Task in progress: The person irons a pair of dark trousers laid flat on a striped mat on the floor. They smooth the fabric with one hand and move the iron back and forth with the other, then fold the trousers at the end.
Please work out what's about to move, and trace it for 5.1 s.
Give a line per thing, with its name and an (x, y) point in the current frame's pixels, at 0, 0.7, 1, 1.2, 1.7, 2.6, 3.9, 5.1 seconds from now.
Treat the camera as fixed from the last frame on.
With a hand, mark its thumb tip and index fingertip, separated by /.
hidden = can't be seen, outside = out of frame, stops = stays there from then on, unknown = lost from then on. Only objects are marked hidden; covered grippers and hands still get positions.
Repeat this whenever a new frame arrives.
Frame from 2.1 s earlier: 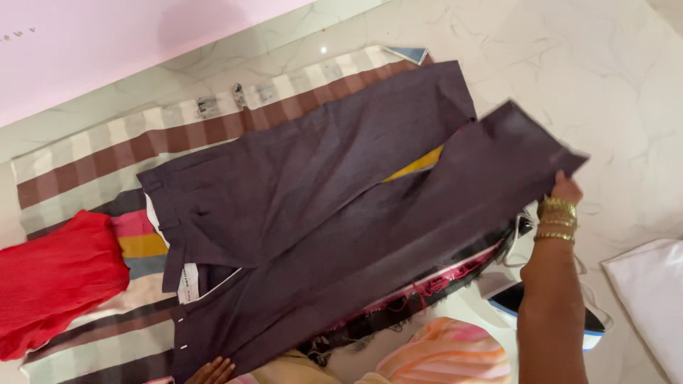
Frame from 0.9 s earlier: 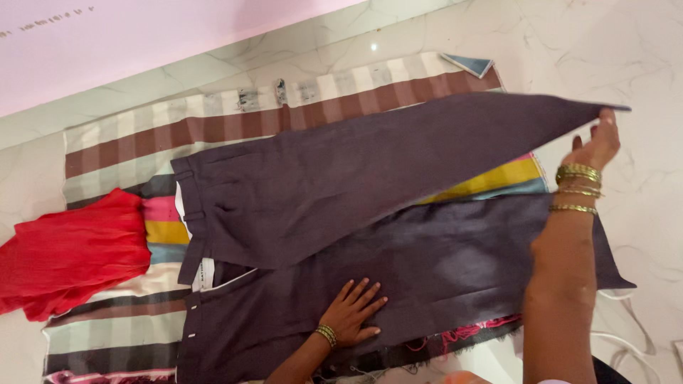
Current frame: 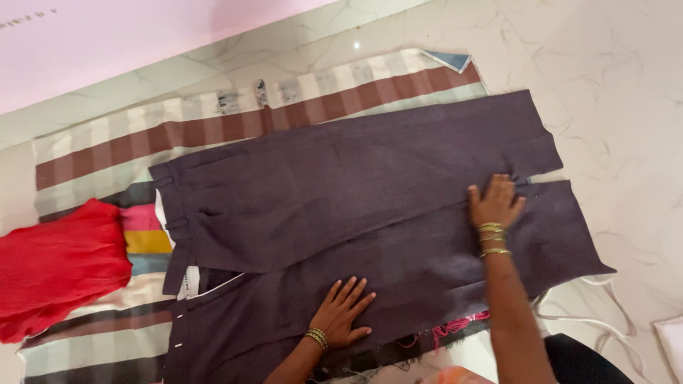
blue and white iron: (582, 363) (582, 363) (582, 363) (582, 363) (582, 363) (639, 371) (473, 259) (542, 229)
left hand: (372, 329)/(373, 293) (377, 331)/(377, 293) (377, 329)/(375, 292) (378, 330)/(377, 291) (374, 323)/(375, 288) (365, 332)/(373, 313) (322, 288)/(297, 275) (329, 287)/(301, 274)
right hand: (472, 183)/(498, 170) (537, 176)/(556, 176) (394, 196)/(402, 172) (483, 168)/(505, 154) outside outside (474, 254)/(499, 257) (547, 216)/(573, 224)

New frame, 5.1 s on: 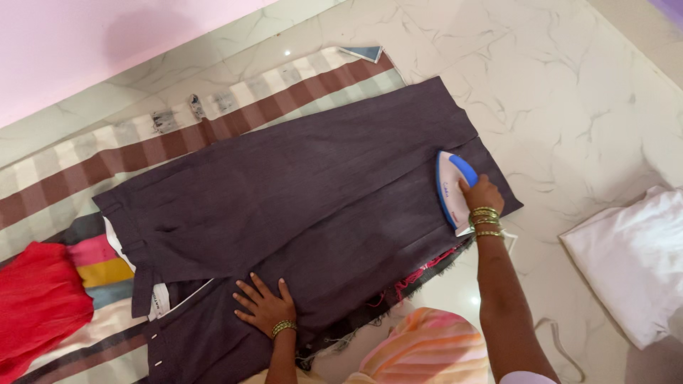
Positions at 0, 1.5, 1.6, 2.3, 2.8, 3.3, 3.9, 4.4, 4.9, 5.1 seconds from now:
blue and white iron: (457, 192) (453, 198) (450, 199) (427, 218) (405, 229) (377, 247) (328, 280) (290, 310) (252, 334) (235, 343)
left hand: (280, 280)/(251, 274) (280, 279)/(250, 274) (280, 279)/(251, 273) (279, 282)/(250, 275) (278, 283)/(248, 276) (285, 289)/(249, 276) outside/(207, 367) outside/(185, 368) (157, 365)/(145, 342) (151, 362)/(141, 340)
right hand: (458, 180)/(479, 184) (458, 198)/(474, 187) (457, 200)/(471, 187) (438, 216)/(448, 202) (418, 227)/(427, 213) (388, 245)/(396, 231) (341, 274)/(347, 263) (305, 302)/(308, 286) (273, 325)/(269, 308) (258, 330)/(253, 314)

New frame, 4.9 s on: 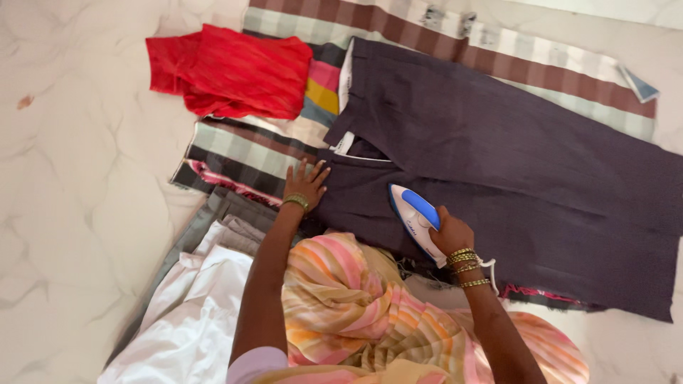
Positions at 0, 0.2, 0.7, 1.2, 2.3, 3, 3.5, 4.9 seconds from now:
blue and white iron: (417, 220) (403, 215) (355, 203) (360, 213) (456, 236) (548, 253) (582, 253) (402, 82)
left hand: (325, 187)/(329, 166) (321, 182)/(326, 163) (313, 180)/(322, 162) (310, 178)/(321, 161) (318, 208)/(324, 164) (326, 207)/(331, 163) (326, 189)/(318, 174) (372, 137)/(368, 114)
right hand: (432, 227)/(437, 213) (420, 221)/(423, 207) (371, 203)/(368, 187) (378, 214)/(372, 200) (478, 242)/(476, 231) (573, 265)/(578, 251) (600, 262)/(614, 252) (408, 80)/(429, 60)

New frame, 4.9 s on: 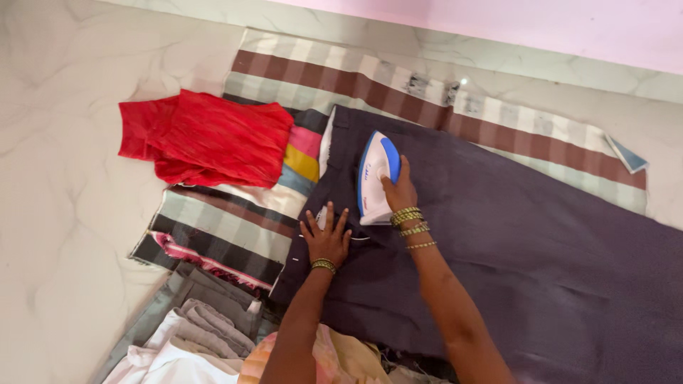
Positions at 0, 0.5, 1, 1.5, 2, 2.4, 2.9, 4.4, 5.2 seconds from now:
blue and white iron: (378, 178) (363, 172) (358, 143) (362, 147) (373, 177) (386, 183) (390, 155) (409, 199) (432, 163)
right hand: (384, 178)/(404, 158) (364, 184)/(385, 149) (360, 149)/(379, 114) (366, 151)/(383, 118) (379, 184)/(398, 154) (391, 190)/(412, 163) (394, 156)/(415, 132) (416, 207)/(438, 181) (438, 161)/(459, 143)

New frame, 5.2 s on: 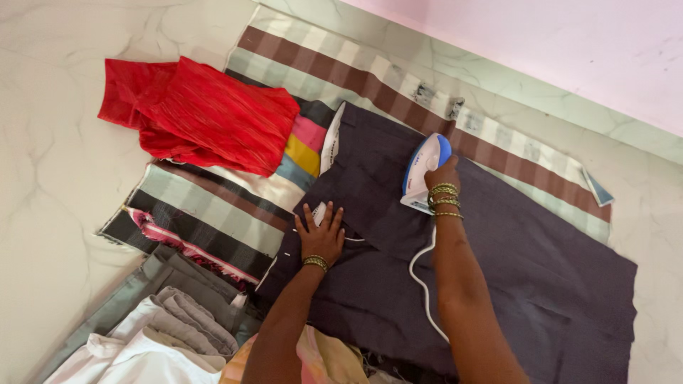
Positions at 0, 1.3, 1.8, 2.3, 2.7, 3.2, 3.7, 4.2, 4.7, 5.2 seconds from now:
blue and white iron: (426, 173) (437, 241) (448, 224) (462, 194) (465, 194) (463, 227) (472, 247) (484, 222) (493, 206) (492, 235)
right hand: (432, 172)/(453, 158) (442, 251)/(466, 233) (454, 229)/(480, 214) (468, 197)/(490, 181) (471, 198)/(494, 179) (470, 237)/(496, 217) (477, 255)/(505, 239) (491, 228)/(517, 212) (501, 212)/(527, 195) (500, 245)/(523, 225)

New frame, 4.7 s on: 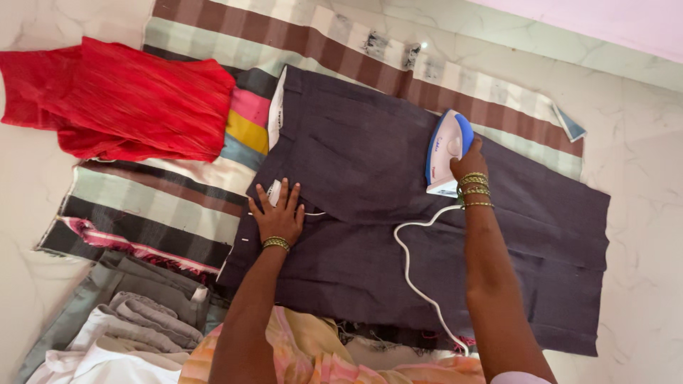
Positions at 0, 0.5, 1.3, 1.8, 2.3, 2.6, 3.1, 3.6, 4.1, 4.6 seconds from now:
blue and white iron: (448, 153) (449, 182) (463, 205) (471, 176) (474, 172) (476, 187) (492, 222) (498, 196) (502, 177) (509, 209)
left hand: (302, 206)/(296, 183) (301, 206)/(295, 183) (298, 208)/(293, 185) (298, 208)/(293, 185) (305, 202)/(292, 185) (399, 197)/(386, 168) stops
right hand: (456, 158)/(480, 137) (456, 191)/(478, 168) (469, 214)/(494, 194) (479, 185)/(503, 164) (479, 184)/(506, 161) (481, 197)/(506, 174) (498, 233)/(523, 212) (504, 207)/(528, 186) (510, 189)/(532, 168) (515, 221)/(539, 200)

